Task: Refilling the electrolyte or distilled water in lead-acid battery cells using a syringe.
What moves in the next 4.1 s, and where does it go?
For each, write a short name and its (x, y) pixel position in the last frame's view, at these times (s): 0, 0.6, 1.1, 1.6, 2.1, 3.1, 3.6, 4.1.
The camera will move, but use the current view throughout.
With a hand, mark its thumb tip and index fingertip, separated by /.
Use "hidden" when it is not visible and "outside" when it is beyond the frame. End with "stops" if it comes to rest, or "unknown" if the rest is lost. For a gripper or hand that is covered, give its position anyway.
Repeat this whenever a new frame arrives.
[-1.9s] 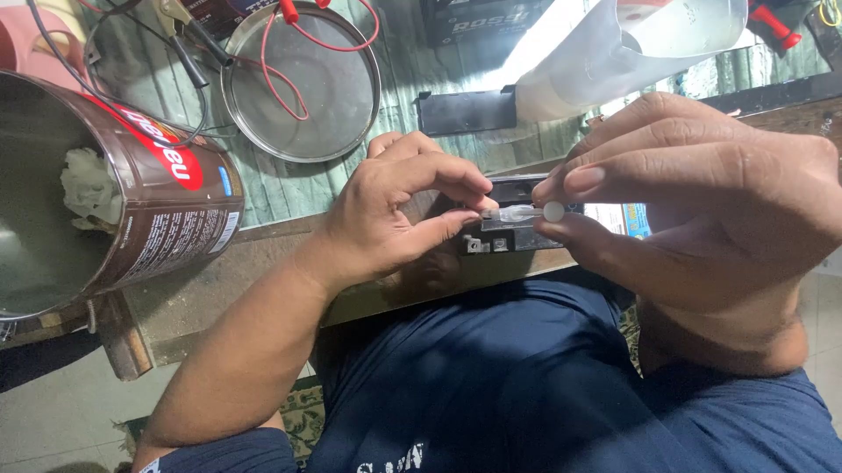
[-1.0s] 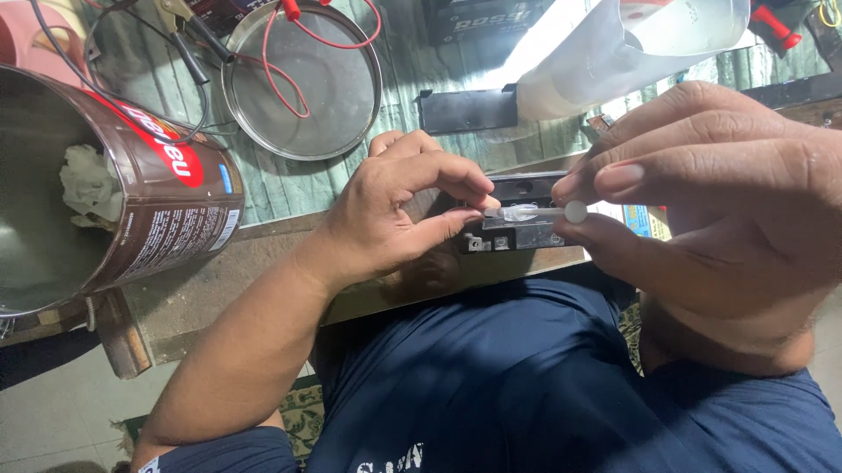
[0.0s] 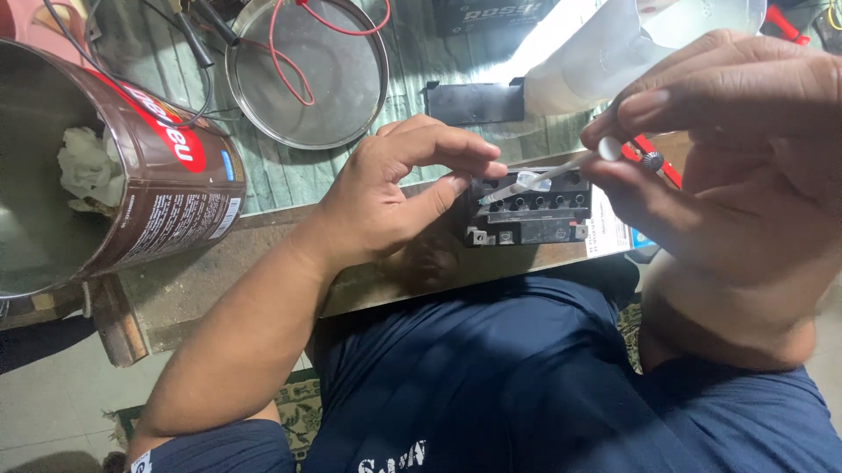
clear syringe with white plunger: (534, 180) (534, 192) (538, 199) (542, 202) (542, 201) (540, 200) (735, 142) outside
left hand: (472, 179)/(494, 154) (493, 208)/(503, 169) (489, 211)/(498, 183) (488, 211)/(498, 183) (493, 213)/(495, 179) (497, 213)/(494, 178) (433, 161)/(460, 121) (430, 149)/(455, 119)
right hand: (574, 157)/(647, 107) (564, 182)/(619, 153) (574, 191)/(649, 172) (595, 204)/(678, 185) (614, 183)/(682, 179) (519, 215)/(639, 169) (737, 124)/(817, 164) outside

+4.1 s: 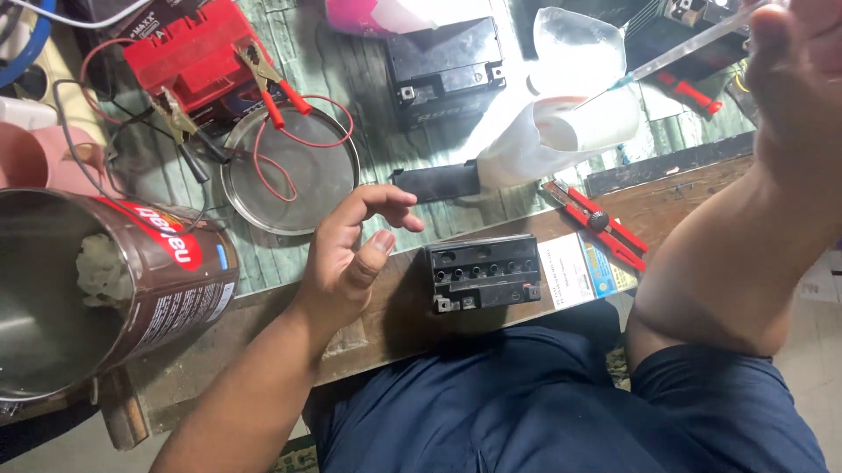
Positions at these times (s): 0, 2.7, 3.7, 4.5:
clear syringe with white plunger: (697, 43) (701, 234) (457, 280) (457, 279)
left hand: (387, 236)/(410, 206) (410, 227)/(422, 218) (411, 256)/(433, 248) (432, 265)/(440, 249)
right hand: (756, 20)/outside (787, 262)/(744, 244) (468, 298)/(479, 288) (469, 293)/(480, 285)

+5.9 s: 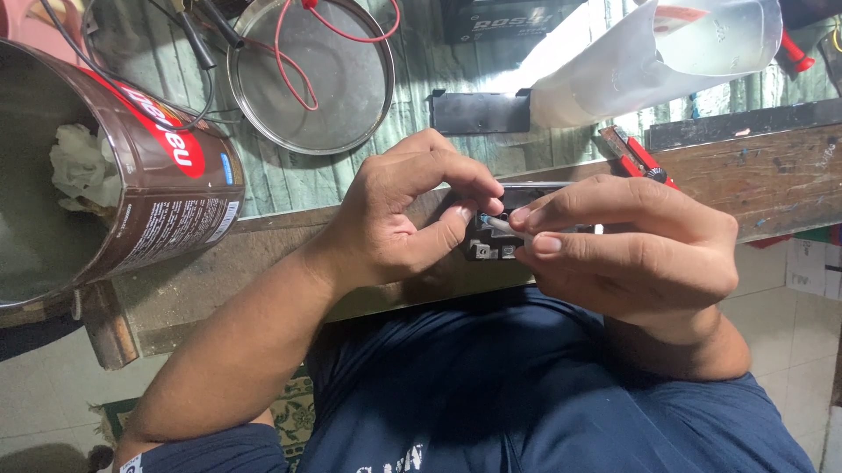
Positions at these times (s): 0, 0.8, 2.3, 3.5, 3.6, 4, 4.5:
clear syringe with white plunger: (513, 230) (516, 232) (531, 233) stops
left hand: (468, 205)/(496, 192) (501, 229)/(510, 189) (492, 219)/(500, 190) stops
right hand: (519, 253)/(537, 245) (525, 250)/(557, 229) (550, 237)/(614, 225) (566, 241)/(638, 234) (567, 244)/(639, 237) (569, 247)/(644, 240) (573, 244)/(652, 246)

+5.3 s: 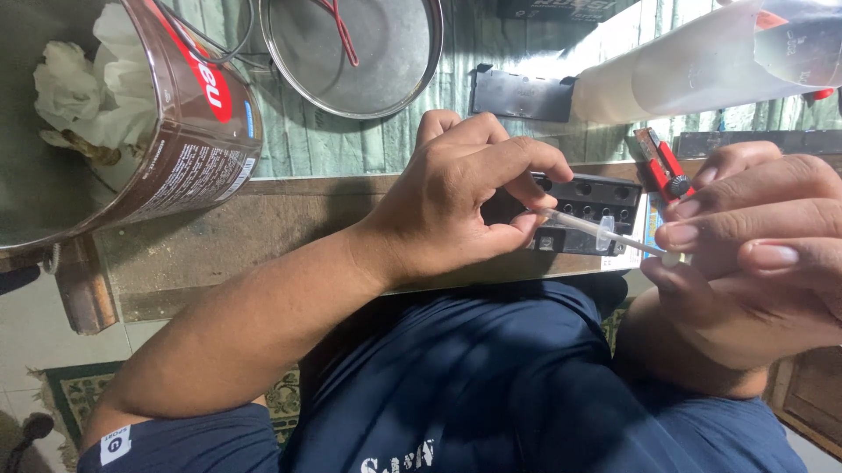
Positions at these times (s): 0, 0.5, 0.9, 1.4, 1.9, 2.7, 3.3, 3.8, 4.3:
clear syringe with white plunger: (599, 233) (601, 232) (603, 233) (604, 234) (605, 234) (606, 234) (610, 236) stops
right hand: (649, 244)/(746, 256) (652, 248)/(753, 264) (658, 248)/(754, 269) (661, 248)/(768, 273) (666, 250)/(784, 277) (675, 254)/(798, 280) (681, 260)/(813, 287) (689, 266)/(822, 287) (699, 271)/(829, 294)

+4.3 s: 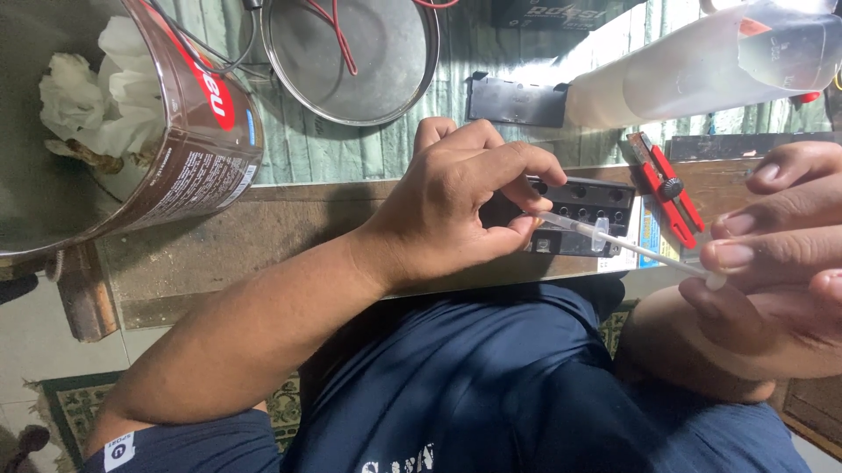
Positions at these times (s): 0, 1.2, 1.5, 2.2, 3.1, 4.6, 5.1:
clear syringe with white plunger: (606, 236) (608, 238) (609, 238) (610, 235) (602, 227) outside outside
left hand: (538, 210)/(555, 188) (529, 215)/(552, 187) (531, 215)/(551, 188) (528, 215)/(551, 188) (553, 245)/(558, 163) (529, 258)/(544, 149) (530, 258)/(544, 151)
right hand: (689, 269)/(811, 288) (720, 292)/(744, 269) (730, 299)/(747, 275) (741, 308)/(751, 290) (592, 215)/(805, 238) outside outside

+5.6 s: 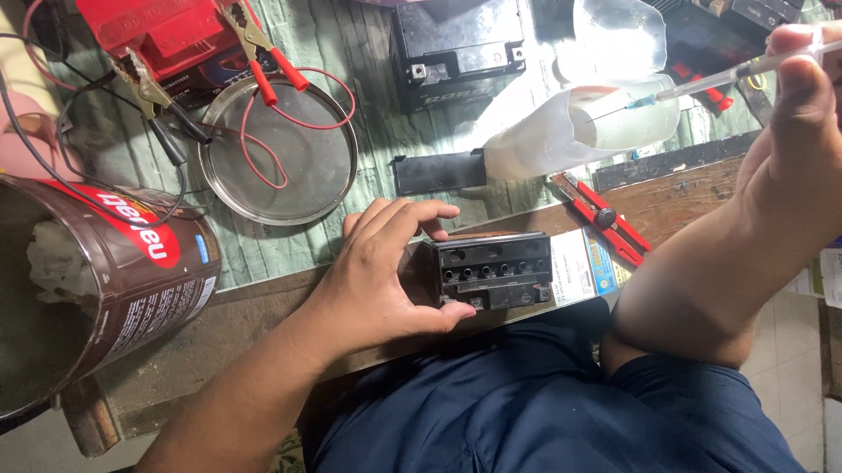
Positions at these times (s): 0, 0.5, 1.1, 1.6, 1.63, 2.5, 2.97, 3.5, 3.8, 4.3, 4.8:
clear syringe with white plunger: (747, 70) (741, 70) (733, 74) (730, 80) (729, 80) (730, 85) (726, 171) (721, 274) (583, 293) (511, 286) (504, 286)
left hand: (467, 316)/(456, 221) (467, 316)/(456, 221) (467, 315)/(455, 222) (467, 316)/(455, 223) (467, 316)/(455, 224) (467, 316)/(455, 223) (467, 316)/(456, 224) (448, 275)/(449, 220) (410, 244)/(442, 218) stops
right hand: (799, 58)/(800, 40) (797, 63)/(805, 35) (787, 63)/(782, 40) (784, 66)/(823, 23) (784, 68)/(824, 25) (780, 75)/(816, 35) unknown

